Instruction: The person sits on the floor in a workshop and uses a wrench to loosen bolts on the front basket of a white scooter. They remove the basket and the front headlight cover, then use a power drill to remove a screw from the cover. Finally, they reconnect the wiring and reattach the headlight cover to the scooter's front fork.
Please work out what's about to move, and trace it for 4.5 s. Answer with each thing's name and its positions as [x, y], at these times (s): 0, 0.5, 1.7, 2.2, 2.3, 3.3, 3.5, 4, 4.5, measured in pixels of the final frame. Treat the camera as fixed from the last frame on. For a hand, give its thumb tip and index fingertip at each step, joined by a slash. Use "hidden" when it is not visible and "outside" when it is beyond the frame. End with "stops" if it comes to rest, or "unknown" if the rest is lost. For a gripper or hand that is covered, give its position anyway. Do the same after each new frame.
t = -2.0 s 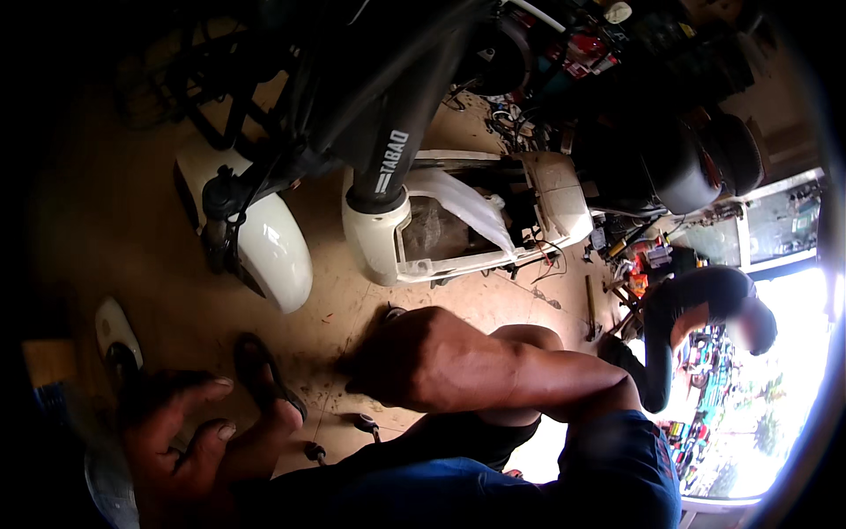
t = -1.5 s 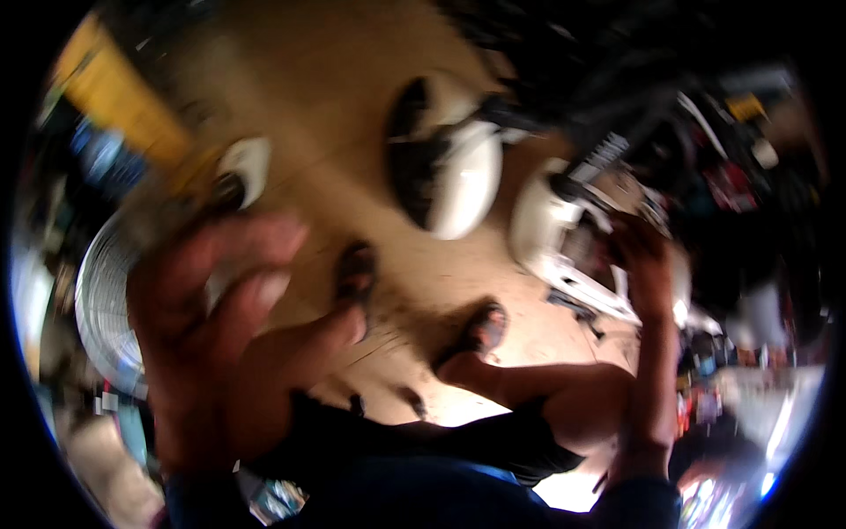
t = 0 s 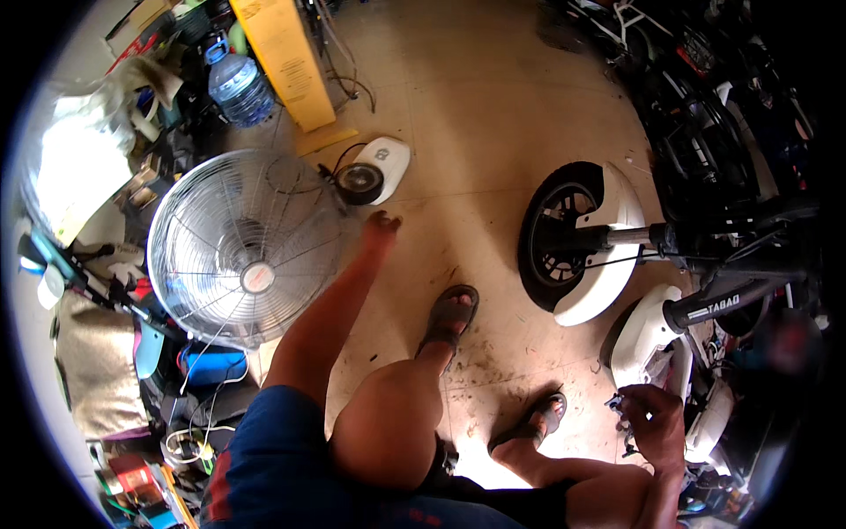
white headlight cover with round black lamp: [374, 172] [369, 175] [393, 121] [451, 61] [446, 51] outside outside hidden [789, 134]
scooter steering assembly with black wire basket: [707, 152] [707, 152] [707, 152] [809, 197] [804, 192] [820, 295] [750, 337] stops
left hand: [395, 219]/[384, 217] [373, 185]/[368, 201] [353, 150]/[352, 152] [335, 112]/[357, 111] [326, 106]/[348, 106] outside outside unknown
right hand: [629, 403]/[625, 396] [634, 381]/[630, 377] unknown

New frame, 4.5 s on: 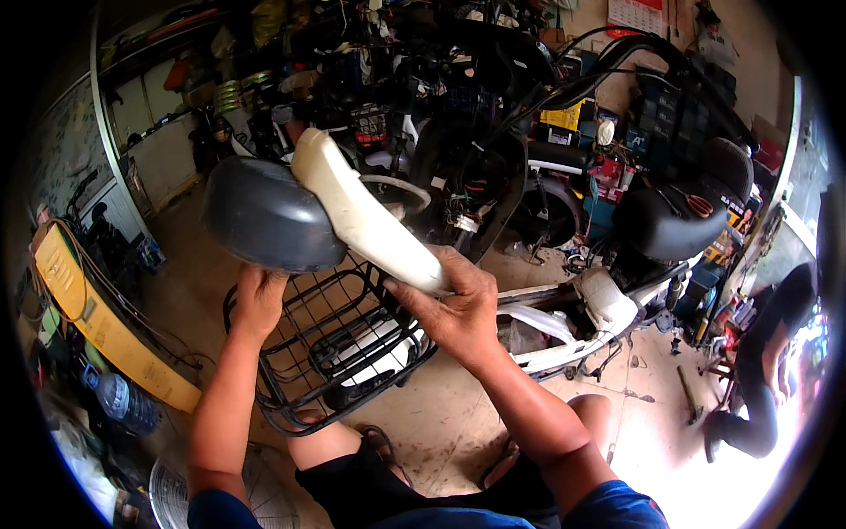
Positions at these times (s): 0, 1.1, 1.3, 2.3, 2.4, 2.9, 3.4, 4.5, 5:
white headlight cover with round black lamp: [333, 216] [336, 233] [337, 249] [340, 288] [340, 286] [345, 283] [346, 285] [349, 285] [352, 351]
scooter steering assembly with black wire basket: [346, 333] [346, 333] [346, 333] [346, 333] [346, 333] [346, 333] [346, 333] [346, 333] [341, 244]
left hand: [284, 259]/[287, 242] [359, 309]/[349, 292] [382, 367]/[377, 320] [383, 244]/[388, 212] [391, 236]/[398, 207] [397, 230]/[403, 214] [405, 230]/[400, 216] [328, 398]/[316, 381] [259, 290]/[249, 264]
right hand: [395, 285]/[410, 253] [385, 299]/[383, 271] [384, 310]/[377, 289] [386, 343]/[377, 329] [391, 345]/[379, 329] [384, 343]/[377, 329] [384, 343]/[376, 331] [385, 375]/[371, 352] [410, 442]/[397, 425]

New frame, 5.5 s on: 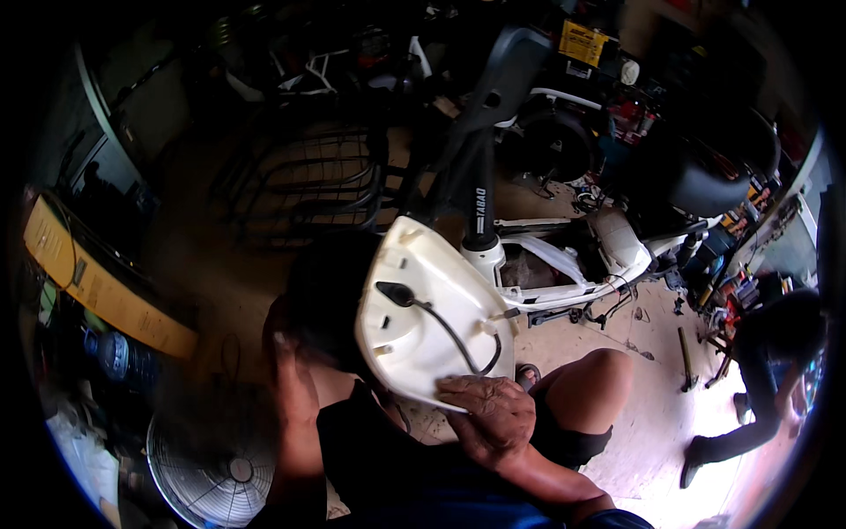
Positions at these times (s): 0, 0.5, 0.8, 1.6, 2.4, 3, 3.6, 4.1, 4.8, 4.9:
white headlight cover with round black lamp: [403, 311] [439, 346] [436, 365] [434, 357] [453, 326] [449, 313] [459, 337] [451, 334] [460, 329] [466, 330]
scooter steering assembly with black wire basket: [324, 185] [342, 181] [367, 159] [342, 167] [384, 168] [384, 168] hidden hidden hidden hidden
left hand: [275, 336]/[283, 309] [272, 168]/[277, 177] [299, 116]/[313, 133] [266, 199]/[267, 197] [422, 402]/[434, 371] [444, 366]/[431, 328] [433, 381]/[432, 333] [422, 385]/[424, 335] [423, 370]/[433, 331] [428, 374]/[441, 334]
right hand: [449, 410]/[448, 398] [493, 428]/[478, 417] [476, 439]/[474, 430] [468, 426]/[464, 416] [465, 406]/[460, 393] [515, 389]/[526, 374] [540, 361]/[558, 353] [548, 374]/[566, 365] [680, 480]/[694, 475] [666, 493]/[672, 490]

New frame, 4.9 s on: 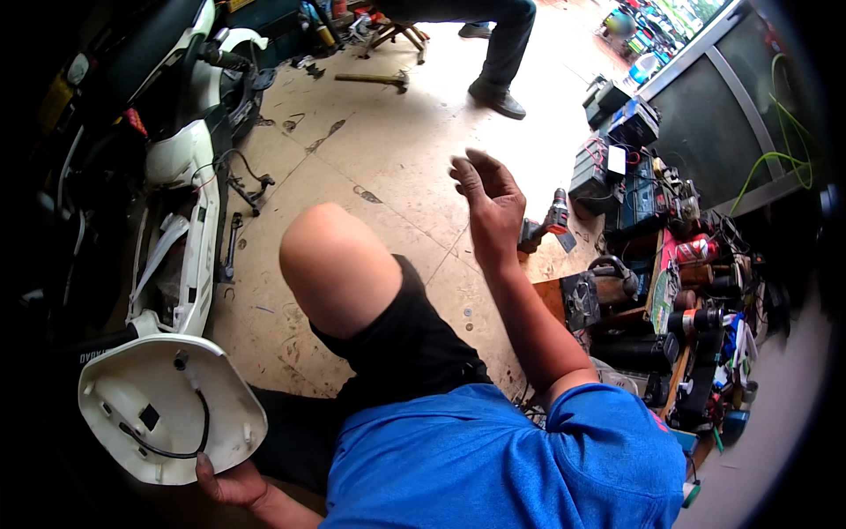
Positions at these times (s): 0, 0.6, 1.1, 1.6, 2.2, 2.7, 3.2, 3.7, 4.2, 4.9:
white headlight cover with round black lamp: [172, 409] [205, 416] [188, 420] [220, 396] [221, 388] stops
red and black cordless drill: [550, 221] [552, 217] [496, 196] [364, 263] [345, 305] [325, 306] [310, 302] [311, 302] stops
left hand: [197, 461]/[182, 424] [229, 478]/[207, 443] [210, 474]/[190, 445] [243, 448]/[225, 423] [247, 435]/[222, 415] [247, 430]/[222, 411] stops
right hand: [462, 177]/[469, 162] [542, 215]/[553, 222] [499, 185]/[492, 183] [378, 298]/[359, 249] [361, 341]/[335, 309] [342, 334]/[320, 302] [335, 329]/[310, 313] [334, 330]/[309, 316] [338, 323]/[314, 307] [336, 327]/[313, 309]

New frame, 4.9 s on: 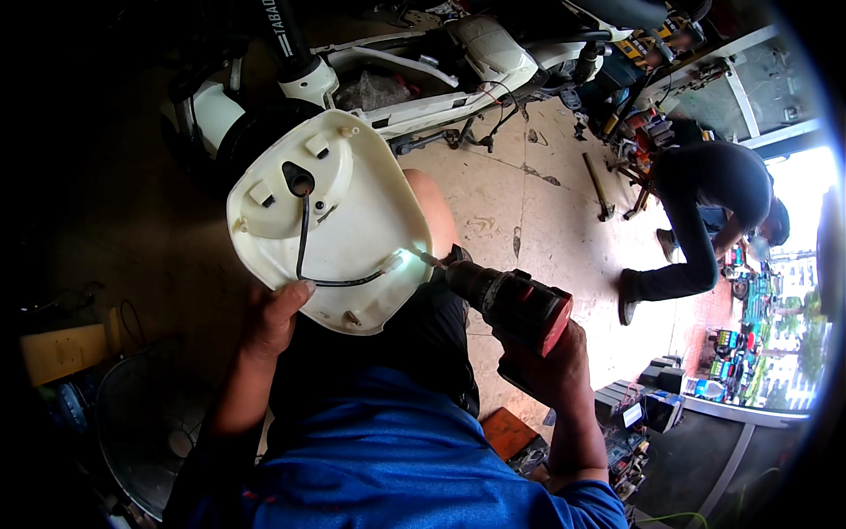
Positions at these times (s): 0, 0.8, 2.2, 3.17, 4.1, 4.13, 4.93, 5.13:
white headlight cover with round black lamp: [326, 221] [327, 221] [305, 215] [292, 174] [174, 206] [171, 205] [357, 102] [475, 85]
red and black cordless drill: [521, 309] [528, 320] [500, 357] hidden hidden hidden hidden hidden
left hand: [303, 286]/[299, 236] [304, 285]/[299, 233] [282, 284]/[276, 235] [287, 267]/[256, 207] [287, 271]/[235, 222] [279, 268]/[230, 220] [305, 285]/[286, 229] [136, 115]/[116, 93]
right hand: [506, 342]/[511, 314] [512, 354]/[523, 321] [491, 365]/[500, 361] [467, 254]/[475, 236] [290, 147]/[323, 109] [287, 144]/[316, 109] [473, 138]/[452, 128] [566, 150]/[541, 133]

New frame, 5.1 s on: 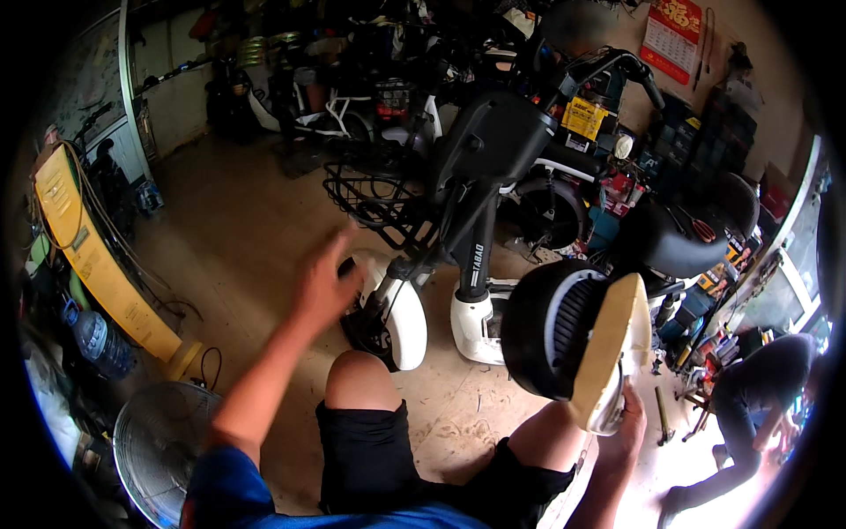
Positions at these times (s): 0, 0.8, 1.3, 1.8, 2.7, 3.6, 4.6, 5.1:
white headlight cover with round black lamp: [584, 344] [565, 373] [530, 342] [374, 228] [372, 231] [371, 244] stops
scooter steering assembly with black wire basket: [383, 204] [371, 202] [333, 285] [339, 326] stops
left hand: [370, 270]/[355, 237] [336, 192]/[331, 178] [411, 380]/[425, 355] [399, 445]/[435, 435] [408, 162]/[410, 161] [433, 119]/[437, 125] [444, 147]/[442, 153] [421, 151]/[427, 140]
right hand: [628, 382]/[615, 371] [609, 409]/[598, 398] [602, 357]/[590, 348] [487, 221]/[474, 224] [455, 223]/[454, 234] [468, 161]/[462, 152] [462, 174]/[464, 157] [460, 180]/[459, 158]

